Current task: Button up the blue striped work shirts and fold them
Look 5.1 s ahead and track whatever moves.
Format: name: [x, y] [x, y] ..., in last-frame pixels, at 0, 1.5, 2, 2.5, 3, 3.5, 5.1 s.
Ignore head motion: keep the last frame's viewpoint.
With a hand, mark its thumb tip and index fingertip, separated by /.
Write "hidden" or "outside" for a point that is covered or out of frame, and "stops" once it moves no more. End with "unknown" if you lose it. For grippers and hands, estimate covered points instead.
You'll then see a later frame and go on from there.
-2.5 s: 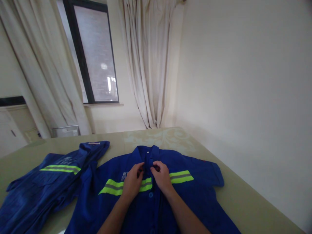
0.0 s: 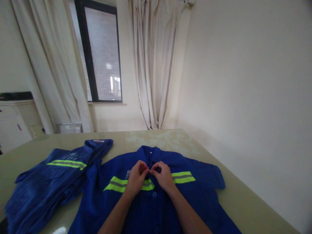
blue work shirt with reflective stripe: [155, 192] [156, 192] [155, 190] [154, 187] [155, 187] [161, 189] [165, 188]
left hand: [148, 169]/[147, 169] [148, 170]/[151, 163] [141, 166]/[147, 164] [104, 172]/[100, 168] [91, 168]/[93, 162] [130, 192]/[136, 171] [116, 182]/[118, 183]
right hand: [152, 170]/[152, 170] [157, 171]/[155, 168] [149, 170]/[146, 162] [153, 161]/[151, 154] [153, 161]/[151, 155] [153, 161]/[151, 155] [193, 150]/[193, 148]

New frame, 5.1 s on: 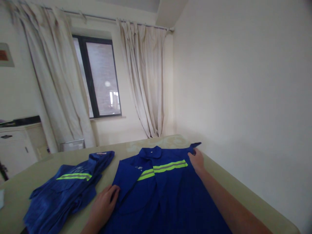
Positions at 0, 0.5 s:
right hand: [187, 153]/[187, 151] [180, 166]/[178, 167]

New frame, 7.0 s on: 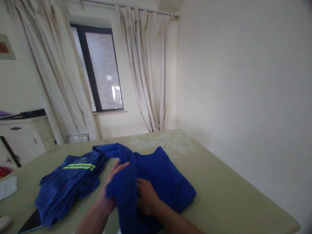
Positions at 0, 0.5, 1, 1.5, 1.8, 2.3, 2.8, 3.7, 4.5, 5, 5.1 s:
blue work shirt with reflective stripe: hidden [162, 174] [160, 177] [165, 174] [165, 173] [178, 139] stops
blue work shirt with reflective stripe and chest pockets: [71, 180] [71, 180] [71, 180] [71, 180] [71, 180] [80, 174] [141, 182] [139, 189] [144, 199] [142, 205] [137, 207]

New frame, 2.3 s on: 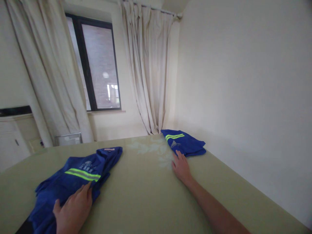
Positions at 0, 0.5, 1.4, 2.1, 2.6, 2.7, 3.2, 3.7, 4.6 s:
blue work shirt with reflective stripe and chest pockets: [73, 185] [147, 193] [146, 204] [150, 214] [152, 226] [147, 230] [153, 233] [127, 194] [147, 180]
left hand: [91, 189]/[93, 183] [122, 186]/[122, 180] [140, 208]/[138, 193] [132, 196]/[131, 188] [141, 204]/[141, 194] [144, 206]/[146, 201] [147, 212]/[144, 199] [90, 126]/[90, 114] [122, 212]/[123, 211]
right hand: [174, 161]/[172, 154] [169, 170]/[167, 159] [160, 201]/[152, 189] [166, 182]/[164, 165] [170, 189]/[168, 171] [163, 207]/[157, 186] outside/[162, 205] [188, 223]/[180, 201] [177, 172]/[174, 158]

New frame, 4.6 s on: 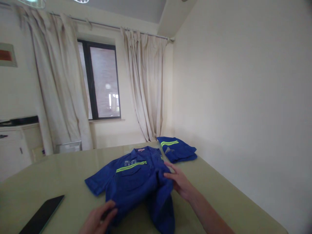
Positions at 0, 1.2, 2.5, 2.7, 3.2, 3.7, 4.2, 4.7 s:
blue work shirt with reflective stripe and chest pockets: [139, 180] [142, 193] [127, 186] [129, 187] [127, 185] [127, 182] [133, 181] [134, 181]
left hand: [116, 208]/[117, 209] [125, 222]/[127, 209] [148, 182]/[148, 177] [130, 175]/[132, 174] [125, 188]/[126, 178] [127, 189]/[128, 179] [122, 196]/[124, 186] [131, 190]/[132, 182]
right hand: [165, 173]/[165, 161] [197, 231]/[181, 200] [176, 225]/[160, 197] [184, 229]/[173, 205] [152, 163]/[152, 161] [157, 149]/[159, 147] [150, 194]/[154, 177] [154, 172]/[153, 167]

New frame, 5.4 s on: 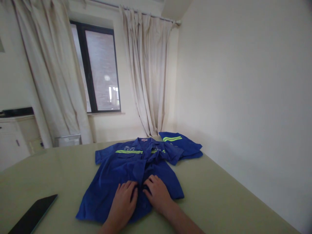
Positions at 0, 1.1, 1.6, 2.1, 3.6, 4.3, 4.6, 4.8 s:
left hand: [135, 189]/[139, 184] [142, 198]/[144, 203] [131, 188]/[134, 179] [120, 184]/[123, 173] [135, 196]/[138, 186] [137, 200]/[143, 199] [136, 201]/[144, 197] [136, 204]/[143, 198]
right hand: [143, 192]/[143, 186] [143, 200]/[144, 193] [152, 183]/[150, 188] [152, 189]/[149, 190] [141, 197]/[143, 183] [145, 185]/[145, 191] [143, 188]/[144, 193] [144, 194]/[142, 195]

